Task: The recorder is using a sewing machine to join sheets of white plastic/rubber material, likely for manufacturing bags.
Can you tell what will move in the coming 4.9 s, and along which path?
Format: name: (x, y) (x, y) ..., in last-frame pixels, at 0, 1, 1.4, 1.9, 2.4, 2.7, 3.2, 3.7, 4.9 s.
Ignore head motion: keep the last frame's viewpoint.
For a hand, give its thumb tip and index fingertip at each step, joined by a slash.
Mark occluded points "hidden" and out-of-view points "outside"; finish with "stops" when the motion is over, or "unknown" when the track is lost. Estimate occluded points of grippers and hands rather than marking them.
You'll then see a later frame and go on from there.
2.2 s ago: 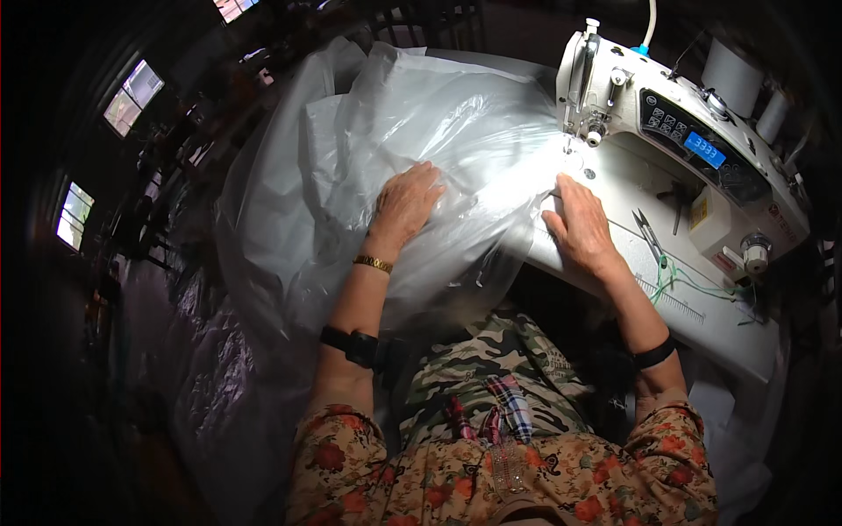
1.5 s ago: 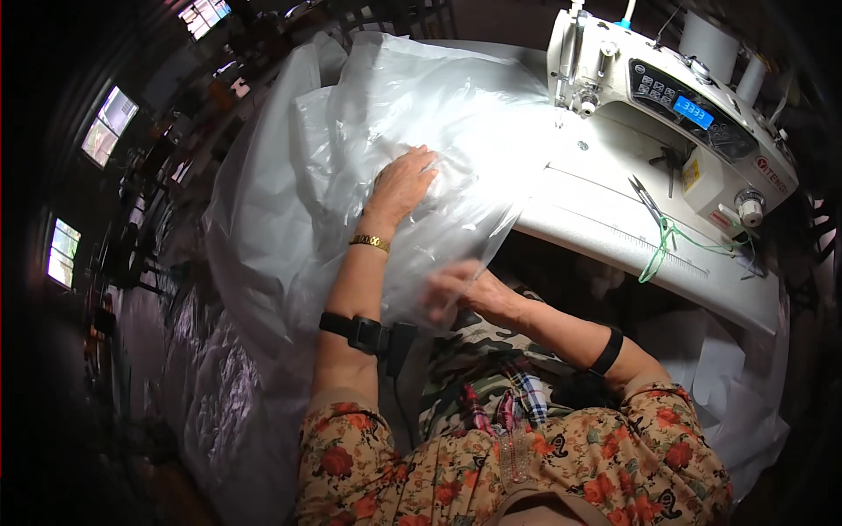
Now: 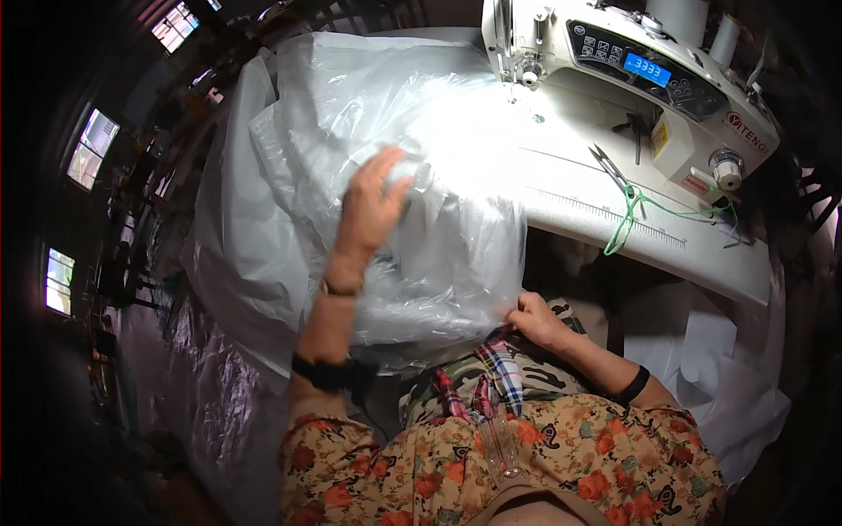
white plastic bag with clear liner: (368, 191) (355, 195) (355, 201) (354, 212) (335, 188) (340, 186) (327, 225) (326, 243) (351, 194)
left hand: (405, 179)/(401, 155) (351, 259)/(348, 258) (458, 327)/(451, 326) (468, 323)/(467, 321) (381, 286)/(381, 277) (395, 316)/(397, 310) (442, 337)/(439, 332) (429, 337)/(433, 319) (459, 348)/(464, 324)
right hand: (502, 313)/(495, 313) (474, 324)/(467, 323) (470, 336)/(467, 338) (461, 355)/(471, 355) (435, 252)/(435, 238) (367, 288)/(356, 273) (445, 248)/(440, 240) (466, 202)/(470, 196) (491, 157)/(493, 136)

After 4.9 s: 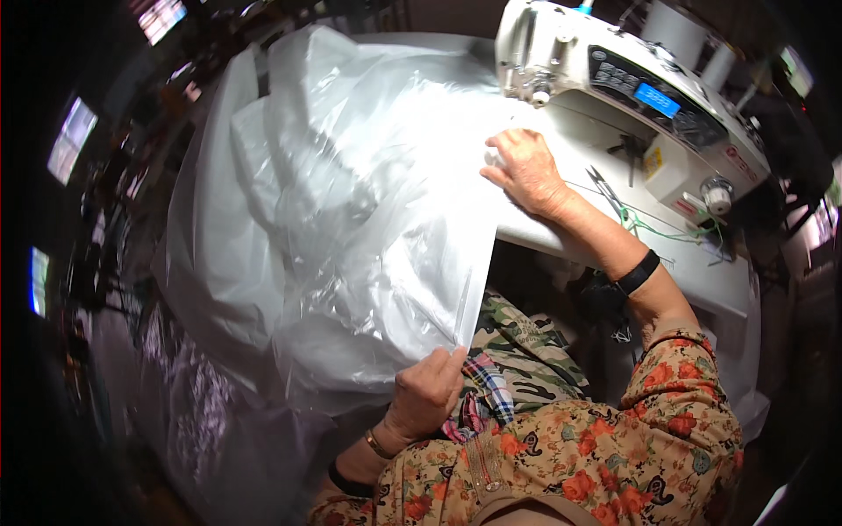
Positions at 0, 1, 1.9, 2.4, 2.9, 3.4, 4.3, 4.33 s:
white plastic bag with clear liner: (342, 210) (345, 147) (327, 160) (324, 193) (328, 179) (316, 174) (289, 208) (289, 208)
bunch of loose white strands: hidden hidden (467, 260) (467, 260) (472, 254) (431, 318) (359, 294) (359, 294)
left hand: (456, 372)/(461, 348) (474, 231)/(472, 226) (401, 169)/(388, 155) (430, 334)/(423, 315) (417, 223)/(419, 195) (389, 189)/(385, 166) (342, 306)/(340, 291) (342, 306)/(342, 292)
right hand: (486, 174)/(489, 153) (482, 195)/(486, 143) (527, 159)/(523, 151) (542, 192)/(541, 181) (470, 295)/(466, 286) (446, 369)/(446, 362) (386, 273)/(386, 241) (383, 275)/(384, 244)

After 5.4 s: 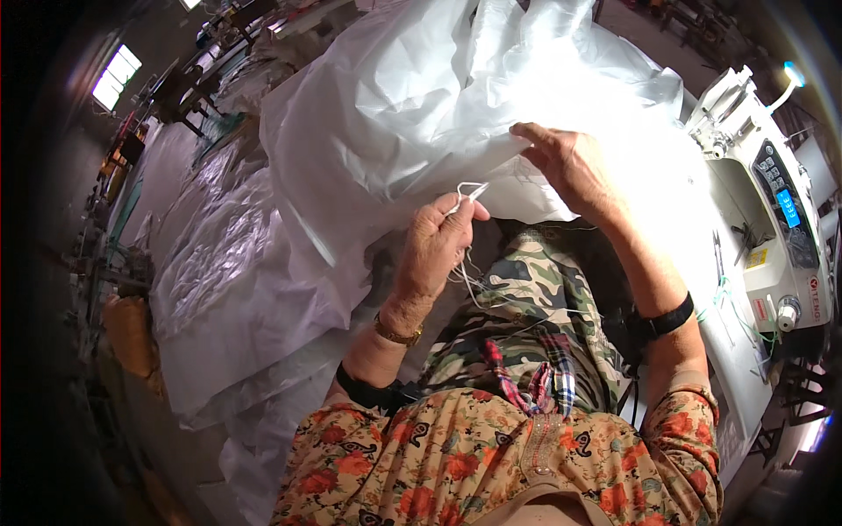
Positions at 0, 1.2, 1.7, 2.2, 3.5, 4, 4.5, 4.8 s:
white plastic bag with clear liner: (460, 105) (478, 118) (473, 117) (468, 120) (480, 123) (465, 133) (457, 140) (460, 146)
thread snips with green cord: (718, 254) (718, 254) (718, 254) (718, 254) (713, 251) (581, 252) (556, 247) (549, 250)
bunch of loose white strands: (464, 243) (481, 245) (493, 259) (506, 245) (499, 241) (506, 243) (518, 245) (526, 249)
left hand: (466, 197)/(481, 217) (483, 238)/(499, 241) (495, 223)/(517, 228) (508, 262)/(517, 278) (490, 235)/(510, 245) (502, 245)/(518, 252) (516, 248)/(531, 259) (526, 254)/(539, 263)
right hand: (529, 152)/(516, 122) (526, 219)/(534, 223) (491, 324)/(497, 301) (516, 195)/(503, 211) (717, 269)/(722, 256) (593, 260)/(590, 253) (561, 246)/(558, 259) (556, 245)/(553, 258)

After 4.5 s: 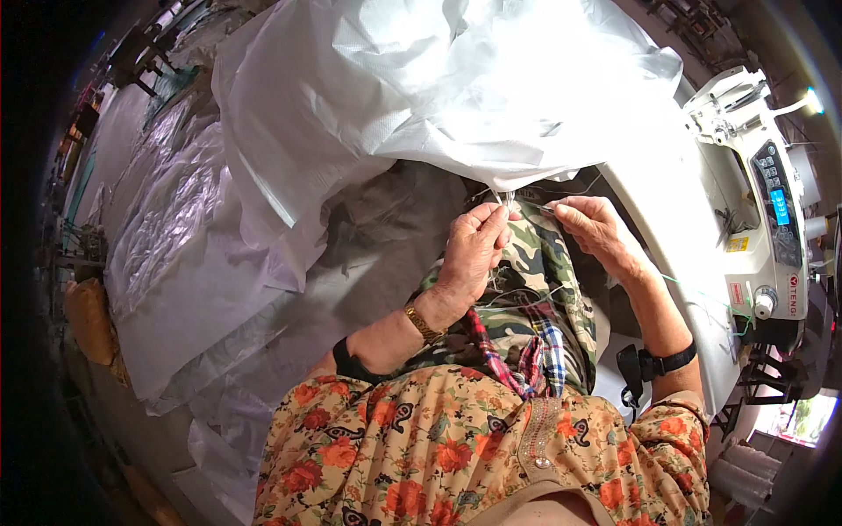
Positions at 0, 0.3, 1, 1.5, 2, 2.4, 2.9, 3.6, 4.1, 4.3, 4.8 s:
white plastic bag with clear liner: (441, 85) (443, 92) (436, 96) (436, 96) (514, 75) stops
thread snips with green cord: (547, 209) (539, 212) (534, 213) (533, 215) (538, 211) (536, 215) (536, 219) (686, 202) (685, 196) (689, 198) (690, 204)
bunch of loose white strands: (504, 204) (512, 209) (509, 214) (510, 215) (481, 209) (486, 227) (492, 241) (455, 244) hidden hidden hidden
single white plastic strand: hidden hidden hidden hidden hidden hidden hidden (588, 183) (588, 183) (593, 187) (509, 337)
left hand: (503, 207)/(518, 221) (514, 214)/(527, 225) (515, 220)/(527, 230) (518, 222)/(530, 233) (478, 210)/(489, 216) (490, 205)/(499, 213) (508, 232)/(513, 240) (448, 276)/(459, 251) (581, 206)/(568, 177) (584, 213)/(583, 209) (473, 344)/(473, 340)
right hand: (554, 208)/(547, 222) (548, 207)/(542, 220) (546, 212)/(546, 225) (544, 210)/(544, 230) (547, 209)/(546, 227) (549, 215)/(547, 230) (541, 213)/(547, 232) (677, 208)/(678, 194) (681, 202)/(683, 194) (684, 201)/(685, 197) (688, 202)/(683, 192)

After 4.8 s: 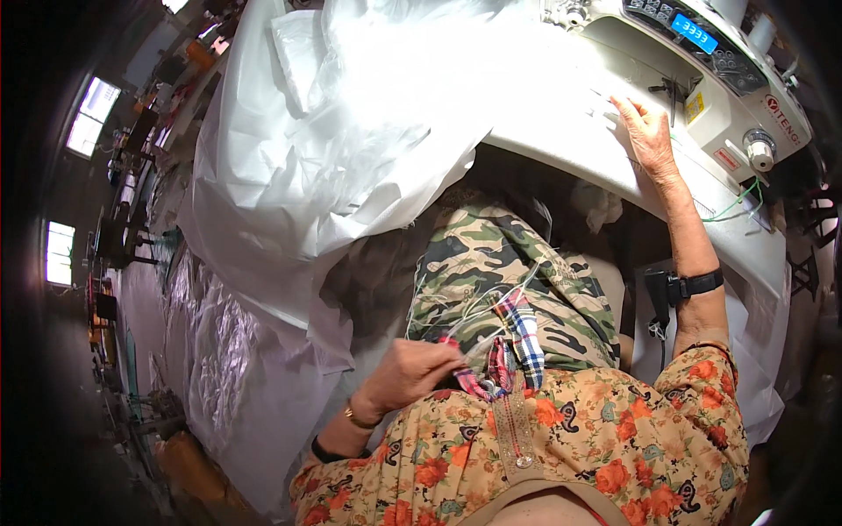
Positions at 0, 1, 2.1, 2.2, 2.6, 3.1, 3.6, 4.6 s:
white plastic bag with clear liner: (355, 131) (338, 126) (370, 171) (375, 165) (427, 128) (323, 164) (352, 152) (376, 146)
left hand: (457, 364)/(456, 359) (321, 235)/(311, 224) (227, 225)/(230, 232) (240, 228)/(241, 235) (261, 306)/(259, 298) (292, 337)/(285, 330) (297, 287)/(302, 291) (464, 246)/(461, 251)
right hand: (615, 103)/(606, 96) (521, 170)/(514, 167) (605, 273)/(578, 225) (607, 275)/(575, 230) (615, 280)/(586, 244) (406, 260)/(401, 268) (446, 234)/(450, 234) (481, 290)/(476, 293)

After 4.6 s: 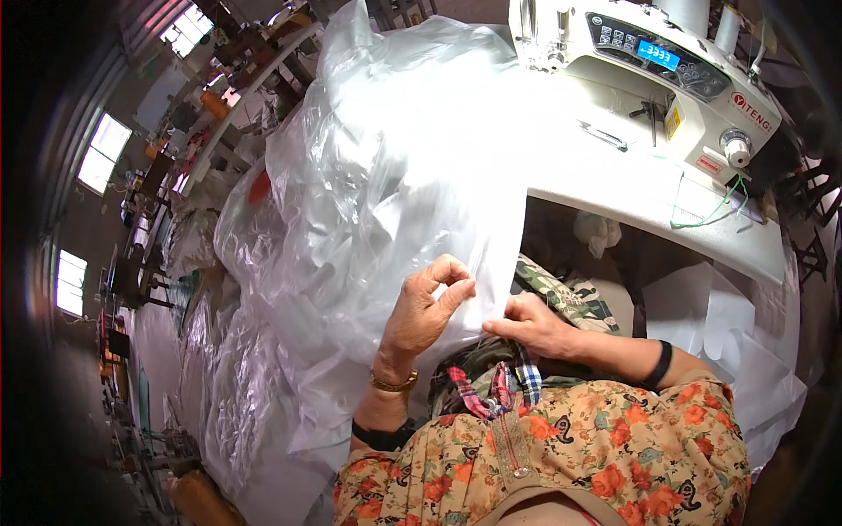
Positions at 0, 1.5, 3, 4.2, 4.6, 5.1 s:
white plastic bag with clear liner: (388, 197) (378, 231) (403, 150) (390, 138) (390, 148) (392, 148)
thread snips with green cord: (604, 135) (604, 135) (604, 135) (604, 135) (590, 128) (563, 120)
left hand: (469, 280)/(467, 285) (459, 320)/(465, 313) (492, 263)/(492, 253) (523, 124)/(521, 128) (518, 116)/(516, 118) (515, 100)/(512, 101)
right hand: (489, 319)/(485, 324) (486, 260)/(483, 259) (519, 159)/(528, 117) (536, 132)/(533, 115) (587, 143)/(599, 129) (576, 131)/(576, 123)

